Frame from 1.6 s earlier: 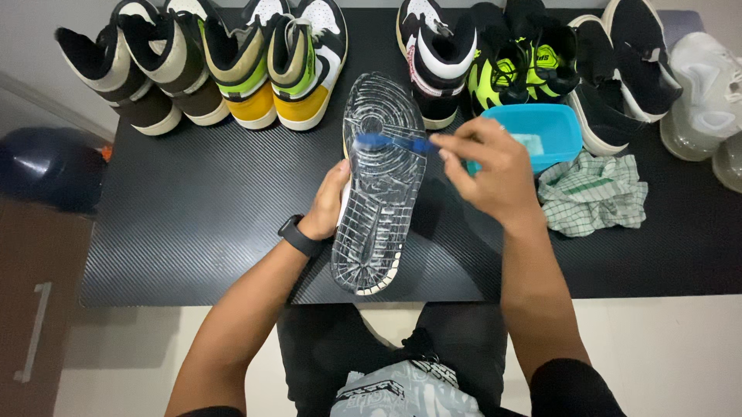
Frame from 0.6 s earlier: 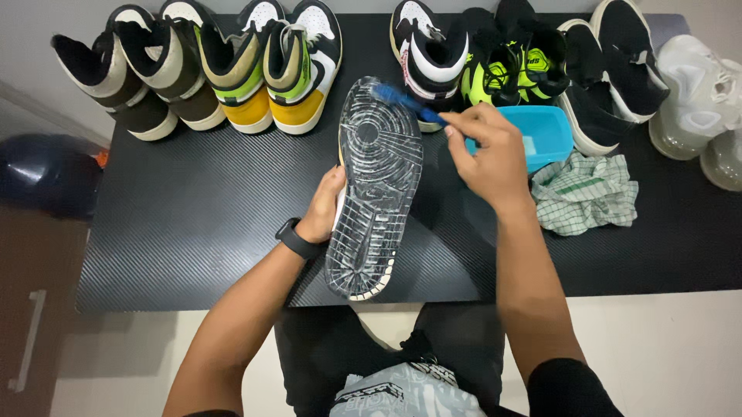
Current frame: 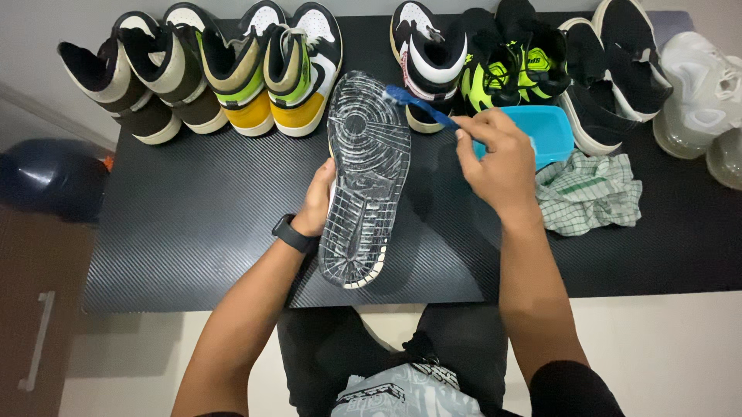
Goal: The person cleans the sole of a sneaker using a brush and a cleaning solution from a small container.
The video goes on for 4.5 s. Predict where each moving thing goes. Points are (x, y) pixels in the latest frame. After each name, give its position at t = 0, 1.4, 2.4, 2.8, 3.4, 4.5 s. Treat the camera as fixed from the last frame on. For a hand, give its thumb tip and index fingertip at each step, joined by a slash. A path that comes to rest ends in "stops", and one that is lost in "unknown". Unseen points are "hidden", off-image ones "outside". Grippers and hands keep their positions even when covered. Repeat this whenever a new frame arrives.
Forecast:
left hand: (331, 160)/(361, 164) (334, 162)/(368, 167) (348, 171)/(376, 182) stops

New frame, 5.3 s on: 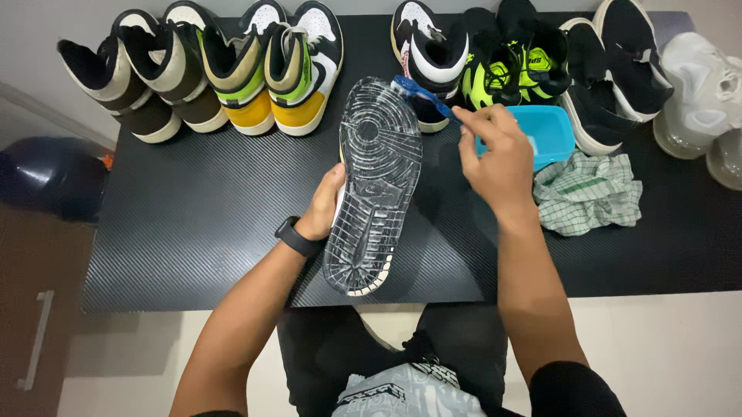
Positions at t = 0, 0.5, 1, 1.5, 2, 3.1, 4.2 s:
blue toothbrush: (446, 111) (433, 105) (423, 117) (433, 114) (438, 112) (412, 136) (451, 127)
left hand: (348, 168)/(376, 180) (348, 175)/(372, 181) (352, 178)/(379, 181) (355, 179)/(377, 174) (360, 176)/(380, 170) (352, 178)/(375, 177) (338, 165)/(371, 170)
right hand: (470, 131)/(456, 115) (462, 125)/(441, 110) (453, 136)/(431, 120) (462, 134)/(443, 118) (466, 132)/(447, 117) (437, 146)/(417, 137) (473, 139)/(456, 126)

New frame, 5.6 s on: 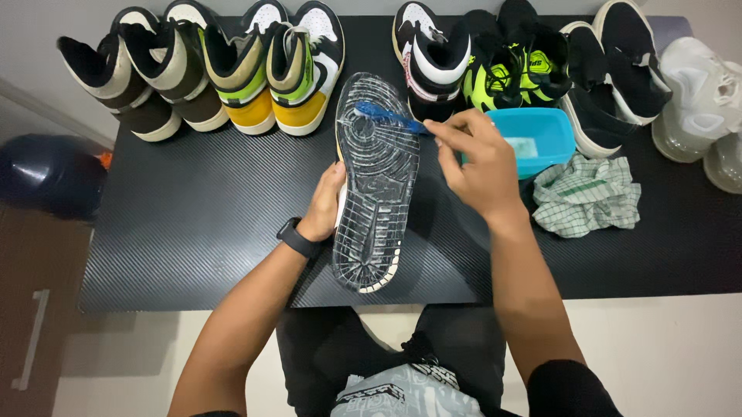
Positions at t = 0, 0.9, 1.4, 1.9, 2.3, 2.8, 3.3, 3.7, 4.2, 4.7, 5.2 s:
sneaker with soapy black sole: (376, 182) (374, 182) (370, 180) (365, 174) stops
blue toothbrush: (417, 126) (410, 152) (430, 150) (440, 138) (444, 164) (432, 173) (426, 164) (405, 190) (413, 175) (418, 189) (447, 191)
left hand: (341, 169)/(367, 176) (342, 173)/(367, 177) (341, 163)/(372, 166) (328, 154)/(362, 151) (329, 154)/(363, 149) (340, 161)/(369, 162) (334, 156)/(362, 156) (341, 158)/(371, 152) (339, 157)/(366, 149) stops
right hand: (447, 143)/(427, 130) (439, 158)/(421, 152) (454, 160)/(436, 151) (468, 151)/(449, 142) (461, 166)/(453, 160) (451, 171)/(440, 165) (447, 167)/(436, 161) (422, 191)/(413, 188) (435, 180)/(423, 174) (440, 209)/(433, 200) (477, 199)/(466, 191)

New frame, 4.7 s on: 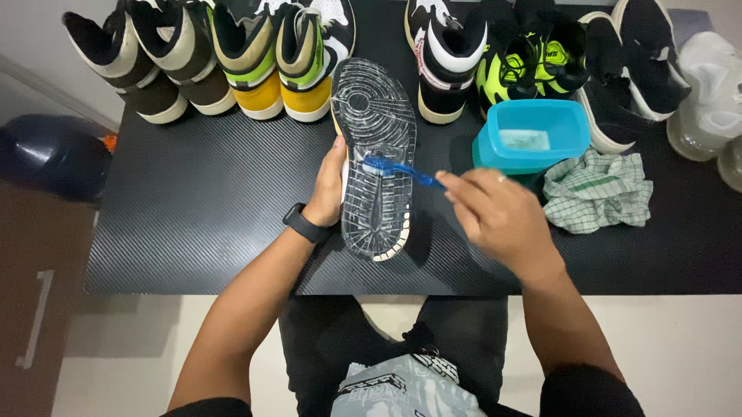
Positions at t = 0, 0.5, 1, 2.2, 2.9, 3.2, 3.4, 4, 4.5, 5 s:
blue toothbrush: (428, 180) (458, 183) (452, 203) (457, 185) (457, 205) (450, 213) (446, 228) (446, 237) (440, 247) (429, 243)
right hand: (450, 200)/(444, 191) (488, 191)/(478, 183) (472, 213)/(460, 204) (478, 204)/(472, 191) (478, 219)/(466, 209) (467, 228)/(458, 216) (462, 237)/(452, 227) (470, 241)/(458, 235) (465, 248)/(452, 243) (450, 248)/(442, 241)

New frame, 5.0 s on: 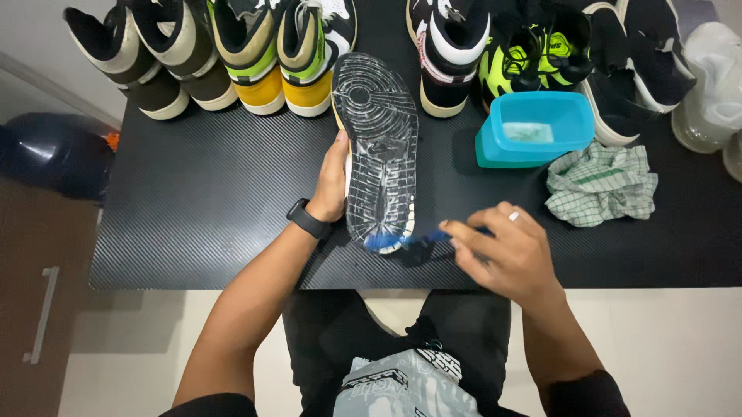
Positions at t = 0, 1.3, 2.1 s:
blue toothbrush: (431, 236) (439, 184) (427, 160)
left hand: (345, 136)/(375, 130) (353, 136)/(388, 137) (353, 153)/(377, 144)
right hand: (453, 241)/(444, 234) (460, 198)/(452, 186) (451, 173)/(441, 162)

